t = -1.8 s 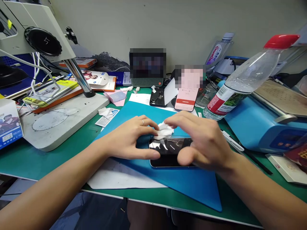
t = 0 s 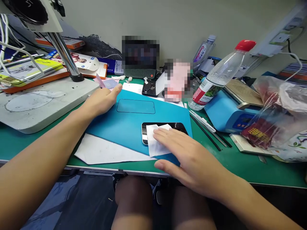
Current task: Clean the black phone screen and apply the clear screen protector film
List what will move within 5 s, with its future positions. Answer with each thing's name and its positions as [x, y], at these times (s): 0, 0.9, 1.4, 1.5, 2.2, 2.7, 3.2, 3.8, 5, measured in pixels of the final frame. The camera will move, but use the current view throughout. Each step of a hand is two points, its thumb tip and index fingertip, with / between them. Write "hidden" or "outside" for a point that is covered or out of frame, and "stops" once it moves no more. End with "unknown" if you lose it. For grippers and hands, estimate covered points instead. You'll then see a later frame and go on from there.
white cleaning wipe: [158, 139] [148, 134] [161, 128] [153, 129] [182, 133] [155, 137] [182, 129] [159, 147] [174, 131]
right hand: [154, 162]/[151, 137] [121, 180]/[139, 128] [137, 163]/[149, 121] [126, 168]/[140, 120] [164, 164]/[169, 125] [119, 199]/[136, 127] [165, 160]/[170, 122] [136, 208]/[145, 139] [153, 163]/[161, 123]

